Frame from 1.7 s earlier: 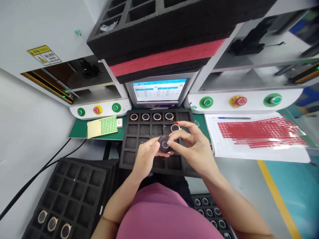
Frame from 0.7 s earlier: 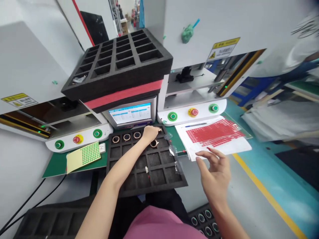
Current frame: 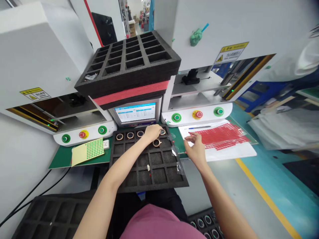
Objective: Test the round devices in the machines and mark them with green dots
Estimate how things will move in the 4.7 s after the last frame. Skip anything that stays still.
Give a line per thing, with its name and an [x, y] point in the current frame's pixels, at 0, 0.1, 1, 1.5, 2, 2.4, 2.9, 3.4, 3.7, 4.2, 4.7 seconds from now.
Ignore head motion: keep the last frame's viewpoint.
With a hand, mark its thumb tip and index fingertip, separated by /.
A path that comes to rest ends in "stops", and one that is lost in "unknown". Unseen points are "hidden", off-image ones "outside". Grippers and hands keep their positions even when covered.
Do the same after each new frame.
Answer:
round rose-gold smartwatch body: [157, 142] [156, 141] [151, 159] [148, 166] [148, 169] [149, 168] [134, 158] [139, 158] [139, 160] [142, 157] [143, 157]
right hand: [185, 141]/[190, 135] [183, 140]/[187, 134] [159, 162]/[165, 152] [158, 167]/[163, 153] [158, 169]/[162, 154] [159, 168]/[163, 155] [176, 134]/[183, 130] [173, 137]/[180, 126] [171, 132]/[178, 125] [169, 141]/[174, 126] [146, 157]/[153, 139]

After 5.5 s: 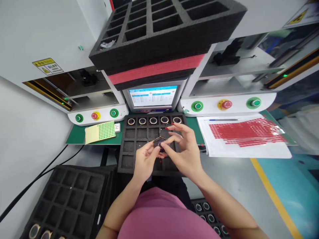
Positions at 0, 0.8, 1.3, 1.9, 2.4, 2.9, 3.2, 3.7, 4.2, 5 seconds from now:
round rose-gold smartwatch body: [160, 145] [130, 133] [131, 133] stops
round rose-gold smartwatch body: [34, 231] [34, 231] [34, 231] [34, 231] outside [52, 206] [105, 172] [160, 158] [163, 155] [139, 160]
left hand: [164, 146]/[164, 142] [130, 135]/[132, 134] [132, 137]/[133, 136] [92, 183]/[96, 180] [38, 231]/[34, 238] [55, 201]/[59, 198] [110, 165]/[123, 159] [165, 164]/[167, 161] [161, 153]/[166, 157] [140, 157]/[145, 156]
right hand: [164, 142]/[173, 125] [195, 144]/[212, 135] [190, 145]/[200, 138] [177, 152]/[179, 152] unknown

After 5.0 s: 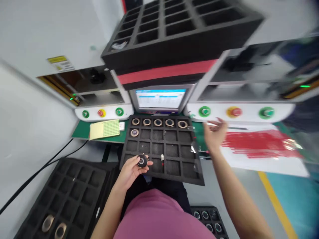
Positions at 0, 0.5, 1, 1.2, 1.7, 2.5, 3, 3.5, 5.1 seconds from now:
round rose-gold smartwatch body: [142, 161] [52, 224] [92, 172] [136, 152] [163, 151] [164, 158] [167, 156] [173, 159] hidden
left hand: [143, 157]/[147, 157] [62, 212]/[61, 207] [107, 165]/[108, 164] [145, 152]/[144, 149] [170, 155]/[171, 148] [167, 170]/[171, 167] [166, 173]/[174, 167] [167, 176]/[175, 170] unknown

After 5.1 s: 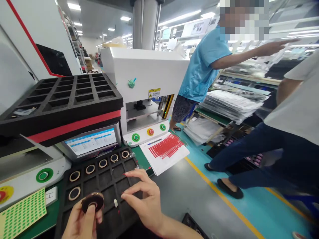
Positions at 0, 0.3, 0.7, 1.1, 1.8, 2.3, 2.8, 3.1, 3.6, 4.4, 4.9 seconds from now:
round rose-gold smartwatch body: hidden [102, 203] [101, 213] [103, 211] [106, 210] [105, 210] [106, 210] [106, 210] [106, 210] [105, 214] [104, 217]
right hand: [126, 189]/[126, 195] [127, 199]/[126, 203] [118, 208]/[117, 212] [118, 208]/[116, 210] [113, 215]/[109, 222] [110, 216]/[109, 225] [111, 216]/[110, 225] [110, 217]/[111, 227] [110, 216]/[110, 226] [106, 221]/[117, 209] [113, 210]/[107, 202]

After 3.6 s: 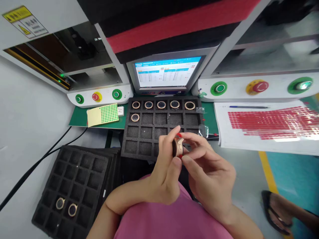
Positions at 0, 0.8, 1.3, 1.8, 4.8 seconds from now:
round rose-gold smartwatch body: [178, 147] [176, 150] [175, 152] [188, 154] [246, 164]
left hand: [177, 156]/[178, 126] [180, 162]/[179, 128] [178, 160]/[185, 144] [188, 159]/[192, 154] [229, 165]/[226, 157]
right hand: [180, 154]/[183, 165] [176, 156]/[190, 153] [190, 153]/[182, 141] [193, 153]/[186, 149] [285, 177]/[247, 163]

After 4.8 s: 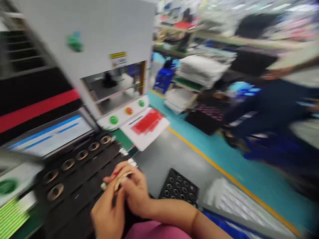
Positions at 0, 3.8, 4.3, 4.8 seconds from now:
round rose-gold smartwatch body: [122, 179] [166, 183] [165, 181] [164, 179]
left hand: [121, 186]/[123, 178] [171, 183]/[168, 183] [169, 182]/[168, 182] [166, 180]/[166, 178]
right hand: [119, 181]/[116, 182] outside unknown

